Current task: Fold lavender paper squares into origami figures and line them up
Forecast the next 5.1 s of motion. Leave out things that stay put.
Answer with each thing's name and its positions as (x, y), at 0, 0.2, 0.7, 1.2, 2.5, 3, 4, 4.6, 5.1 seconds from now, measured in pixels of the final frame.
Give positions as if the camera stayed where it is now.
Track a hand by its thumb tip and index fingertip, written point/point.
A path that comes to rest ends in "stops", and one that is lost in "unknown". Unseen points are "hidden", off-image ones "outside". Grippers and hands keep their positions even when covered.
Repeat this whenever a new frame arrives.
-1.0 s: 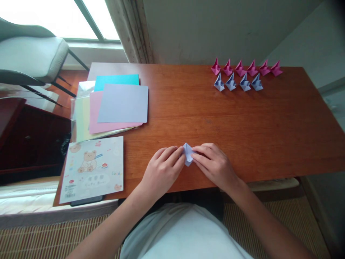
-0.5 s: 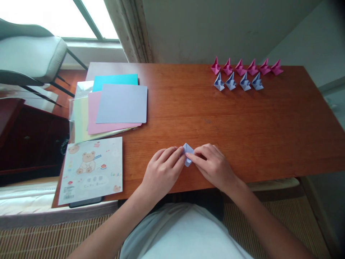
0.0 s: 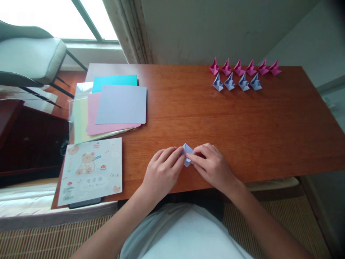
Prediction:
left hand: (182, 161)/(185, 157) (182, 160)/(186, 157) (183, 152)/(185, 148) (181, 149)/(184, 146) (182, 148)/(184, 145) (183, 152)/(187, 148) (200, 179)/(190, 156) (203, 180)/(195, 156) (198, 183)/(190, 159)
right hand: (192, 160)/(186, 158) (191, 158)/(186, 157) (190, 151)/(189, 151) (188, 148)/(189, 151) (187, 144)/(189, 147) (188, 143)/(192, 146) stops

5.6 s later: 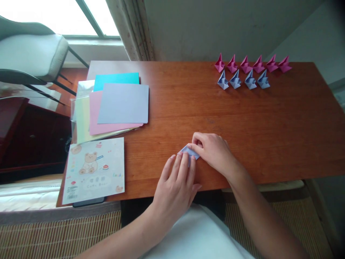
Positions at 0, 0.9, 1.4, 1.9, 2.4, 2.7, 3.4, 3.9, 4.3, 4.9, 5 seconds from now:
folded lavender origami paper: (189, 153) (189, 154) (188, 154) (188, 154) (189, 154) (189, 154) (188, 153) (189, 153) (189, 153) (189, 155) (187, 160)
left hand: (199, 184)/(193, 158) (204, 192)/(197, 163) (206, 193)/(198, 161) (208, 197)/(207, 162) (198, 188)/(192, 161) (198, 188)/(193, 162) (213, 192)/(209, 163) (204, 191)/(197, 162) (198, 189)/(195, 163) (184, 175)/(191, 160) (179, 166)/(185, 151)
right hand: (190, 144)/(195, 148) (190, 144)/(195, 148) (189, 144)/(195, 148) (190, 144)/(195, 147) (189, 144)/(195, 148) (189, 144)/(195, 148) (190, 144)/(196, 148) (190, 144)/(195, 148) (190, 144)/(195, 148) (195, 154)/(197, 156) (195, 155)/(195, 157)

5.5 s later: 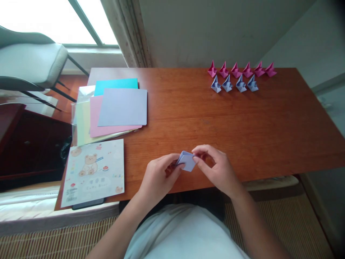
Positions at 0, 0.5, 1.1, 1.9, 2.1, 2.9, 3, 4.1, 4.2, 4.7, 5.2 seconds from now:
folded lavender origami paper: (187, 161) (189, 164) (193, 153) (185, 156) (184, 154) (183, 151) (182, 150) stops
left hand: (182, 165)/(184, 164) (186, 167)/(188, 167) (185, 158)/(189, 159) (178, 152)/(181, 142) (178, 152)/(182, 142) (179, 159)/(182, 157) (179, 158)/(182, 156) (174, 149)/(178, 149) stops
right hand: (195, 158)/(193, 155) (191, 161)/(192, 159) (198, 158)/(194, 157) (195, 165)/(186, 162) (194, 161)/(184, 159) (191, 157)/(185, 156) (190, 155)/(185, 156) (185, 148)/(188, 150) (185, 148)/(188, 150) (184, 147)/(187, 150) (184, 145)/(186, 149)

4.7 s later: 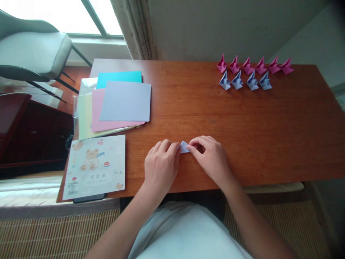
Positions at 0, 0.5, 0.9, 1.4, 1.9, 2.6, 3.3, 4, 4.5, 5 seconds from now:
left hand: (179, 148)/(179, 149) (179, 148)/(179, 149) (178, 148)/(179, 150) (180, 148)/(179, 148) (177, 149)/(178, 149) (177, 149)/(178, 149) (194, 173)/(187, 149) (192, 172)/(188, 151) (193, 173)/(187, 151) (197, 179)/(188, 151)
right hand: (187, 146)/(191, 149) (187, 144)/(189, 148) (187, 143)/(189, 148) (187, 144)/(190, 148) (187, 144)/(191, 148) (187, 144)/(191, 148) (188, 143)/(191, 148) (190, 148)/(189, 149) (196, 146)/(190, 147) (193, 147)/(192, 149)

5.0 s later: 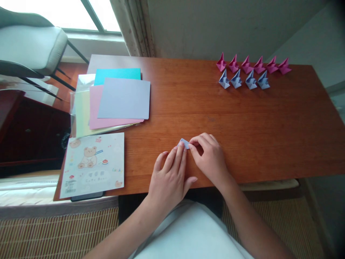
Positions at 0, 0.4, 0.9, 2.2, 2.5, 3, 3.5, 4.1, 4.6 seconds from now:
folded lavender origami paper: (185, 145) (185, 144) (184, 145) (187, 151) (188, 151) (185, 154) (185, 156) (181, 159) (182, 154)
left hand: (196, 176)/(187, 149) (195, 173)/(188, 148) (187, 174)/(179, 151) (186, 159)/(187, 143) (188, 160)/(190, 147) (186, 161)/(191, 152) (184, 162)/(191, 152) (182, 159)/(187, 155) (181, 157)/(187, 148)
right hand: (192, 145)/(191, 147) (192, 144)/(191, 147) (192, 143)/(191, 148) (192, 158)/(190, 149) (194, 158)/(190, 150) (190, 160)/(185, 149) (194, 157)/(187, 151) (193, 165)/(189, 155) (193, 163)/(184, 153)

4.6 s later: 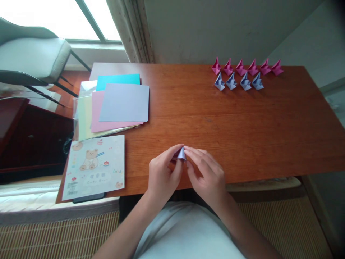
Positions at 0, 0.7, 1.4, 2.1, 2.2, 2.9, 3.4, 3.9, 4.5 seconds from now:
folded lavender origami paper: (181, 154) (186, 155) (186, 155) (185, 156) (185, 155) (187, 152) (188, 154) (189, 155) (191, 157)
left hand: (180, 157)/(185, 148) (186, 158)/(189, 146) (190, 161)/(193, 147) (190, 157)/(193, 150) (187, 156)/(191, 149) (194, 158)/(193, 158) (195, 160)/(193, 163) (195, 161)/(192, 165) (198, 164)/(193, 168)
right hand: (191, 162)/(182, 152) (194, 157)/(187, 151) (192, 161)/(184, 154) (196, 167)/(186, 159) (196, 167)/(185, 159) (192, 154)/(191, 155) (193, 156)/(192, 158) (191, 157)/(189, 158) (194, 153)/(196, 160)

